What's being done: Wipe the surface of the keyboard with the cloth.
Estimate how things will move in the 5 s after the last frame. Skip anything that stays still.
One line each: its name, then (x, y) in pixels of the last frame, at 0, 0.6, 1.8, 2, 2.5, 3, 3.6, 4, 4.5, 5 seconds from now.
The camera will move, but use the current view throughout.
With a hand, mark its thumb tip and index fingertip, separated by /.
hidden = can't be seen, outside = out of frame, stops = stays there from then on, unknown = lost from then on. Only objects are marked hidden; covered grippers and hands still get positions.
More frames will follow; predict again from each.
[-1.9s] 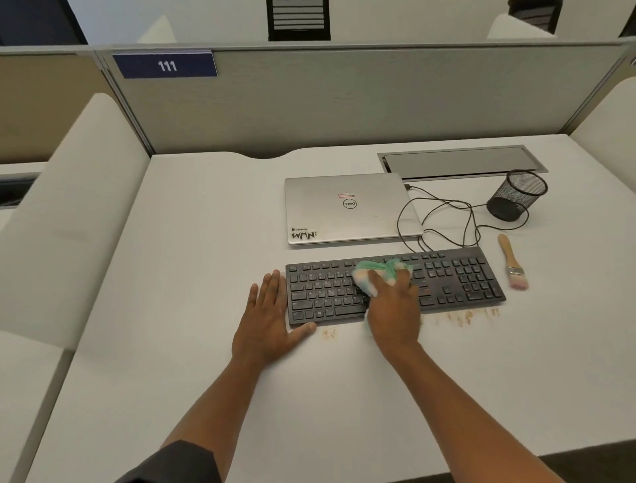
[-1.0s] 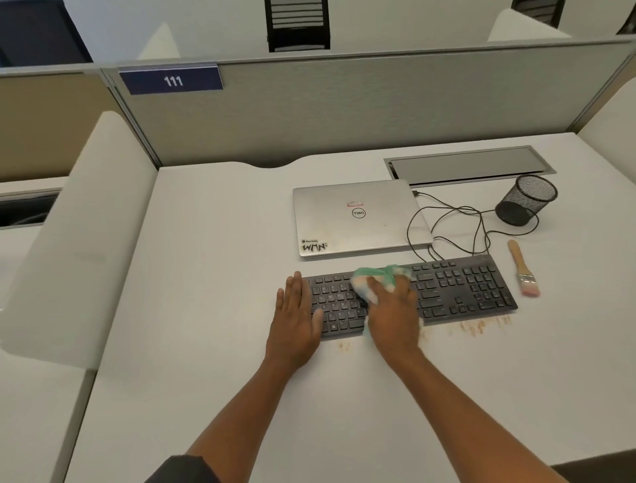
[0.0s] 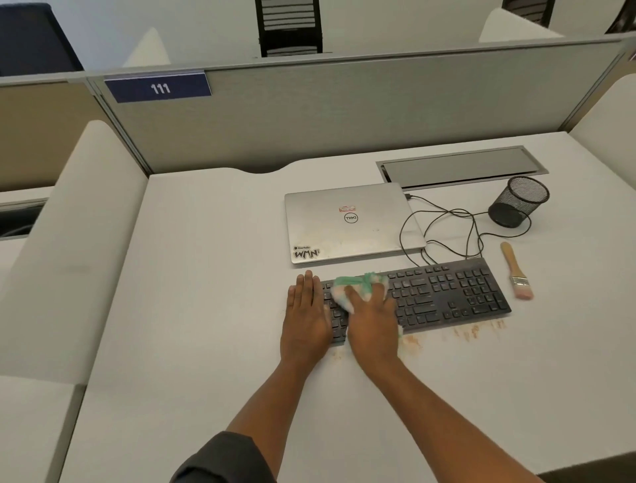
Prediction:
green and white cloth: (358, 291) (425, 270) (396, 281) (372, 301) (412, 290) (423, 308) (438, 305) (427, 308) (437, 308) (444, 304)
right hand: (359, 319)/(350, 292) (426, 284)/(419, 255) (393, 297)/(385, 273) (382, 326)/(367, 300) (413, 306)/(404, 281) (435, 327)/(418, 301) (441, 325)/(429, 298) (435, 329)/(420, 302) (441, 331)/(429, 304) (454, 330)/(440, 300)

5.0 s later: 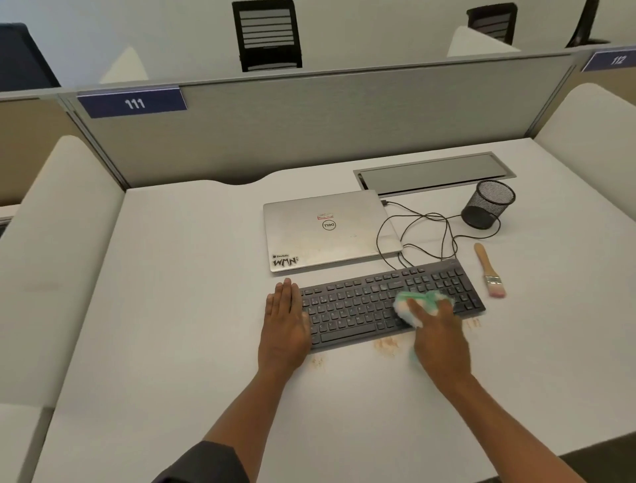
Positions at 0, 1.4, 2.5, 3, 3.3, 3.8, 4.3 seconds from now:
green and white cloth: (420, 306) (431, 282) (421, 266) (427, 278) (431, 261) (443, 284) (406, 283)
right hand: (431, 330)/(416, 301) (446, 300)/(437, 274) (424, 283)/(416, 258) (442, 298)/(429, 270) (436, 281)/(425, 253) (457, 304)/(440, 276) (416, 304)/(402, 277)

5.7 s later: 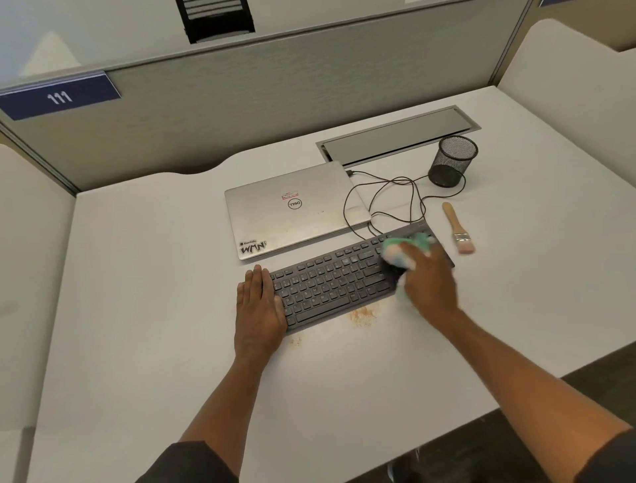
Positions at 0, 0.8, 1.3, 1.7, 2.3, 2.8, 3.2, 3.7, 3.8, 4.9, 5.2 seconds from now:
green and white cloth: (404, 251) (418, 236) (364, 251) (332, 259) (353, 251) (338, 250) (258, 288) (253, 305) (269, 320) (366, 264) (344, 266)
left hand: (274, 296)/(262, 271) (275, 296)/(262, 271) (274, 296)/(261, 270) (274, 296)/(262, 270) (273, 296)/(262, 271) (269, 334)/(232, 295) (275, 339)/(238, 296) stops
right hand: (413, 273)/(404, 245) (420, 254)/(415, 231) (373, 266)/(365, 243) (330, 279)/(322, 254) (349, 275)/(341, 247) (345, 269)/(336, 242) (276, 298)/(254, 278) (274, 321)/(250, 309) (290, 328)/(264, 324) (379, 274)/(362, 257) (347, 287)/(342, 258)

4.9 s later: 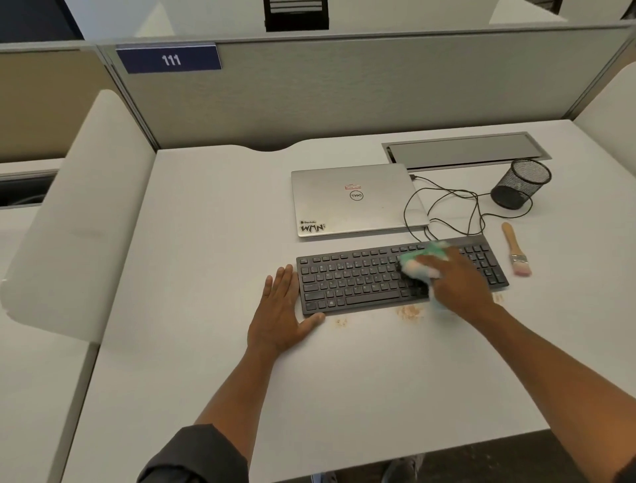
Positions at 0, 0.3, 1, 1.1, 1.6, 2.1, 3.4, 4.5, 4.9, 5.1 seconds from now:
green and white cloth: (422, 264) (401, 261) (377, 256) (418, 249) (475, 247) (481, 241) (355, 250) (314, 280) (363, 286) (338, 300)
right hand: (434, 276)/(420, 257) (402, 281)/(400, 253) (386, 271)/(379, 249) (421, 267)/(415, 245) (473, 266)/(467, 244) (479, 267)/(466, 238) (368, 248)/(345, 246) (326, 296)/(302, 288) (377, 317)/(354, 297) (347, 340)/(329, 318)

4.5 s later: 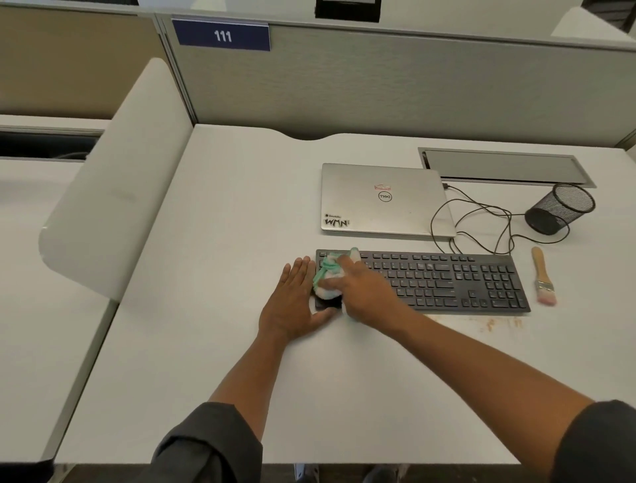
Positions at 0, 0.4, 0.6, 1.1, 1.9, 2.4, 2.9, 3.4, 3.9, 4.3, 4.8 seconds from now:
green and white cloth: (332, 274) (380, 288) (353, 298) (397, 301) (444, 299) (435, 286) (496, 272) (504, 261) (470, 260) (438, 273) (429, 272)
left hand: (336, 307)/(311, 261) (337, 308)/(313, 260) (336, 309)/(314, 261) (335, 308)/(321, 263) (357, 293)/(340, 257) (398, 277)/(388, 249) (402, 276)/(388, 249) (405, 276)/(390, 249) (404, 276)/(390, 249) (401, 274)/(389, 248) (403, 280)/(391, 248)
right hand: (342, 292)/(319, 280) (390, 321)/(370, 298) (356, 339)/(342, 314) (399, 348)/(386, 314) (449, 334)/(436, 305) (442, 317)/(426, 293) (491, 291)/(479, 267) (504, 279)/(493, 255) (476, 283)/(465, 255) (443, 293)/(431, 266) (430, 293)/(424, 266)

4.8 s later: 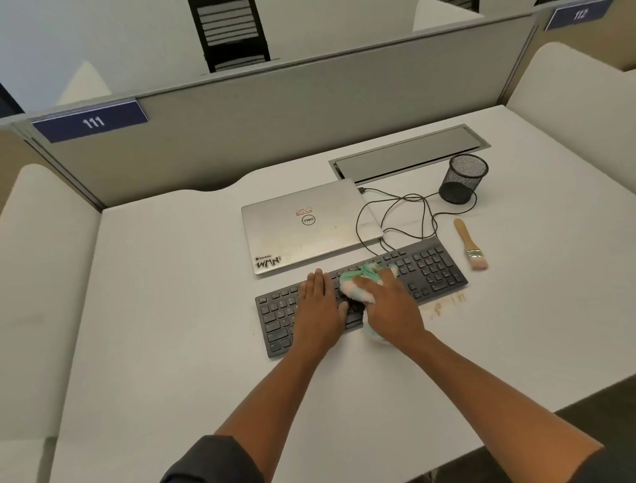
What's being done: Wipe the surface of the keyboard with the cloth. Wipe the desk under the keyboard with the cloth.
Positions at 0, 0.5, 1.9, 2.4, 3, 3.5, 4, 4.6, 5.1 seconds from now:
green and white cloth: (364, 282) (356, 292) (496, 289) (374, 317) (338, 316) (297, 336) (260, 337) (361, 391) (507, 435)
black wired keyboard: (361, 296) (361, 296) (352, 269) (352, 250) (356, 228) (341, 220) (330, 230) (341, 282) (337, 290)
left hand: (344, 297)/(324, 270) (349, 303)/(324, 270) (362, 300)/(355, 233) (360, 286)/(347, 223) (356, 261)/(344, 200) (336, 253)/(325, 198) (327, 262)/(314, 210) (349, 316)/(330, 257) (355, 327)/(332, 270)
right hand: (371, 302)/(357, 277) (361, 309)/(350, 287) (494, 300)/(500, 278) (381, 344)/(373, 315) (357, 335)/(338, 308) (320, 342)/(293, 343) (262, 333)/(242, 328) (372, 397)/(358, 402) (534, 462)/(513, 452)

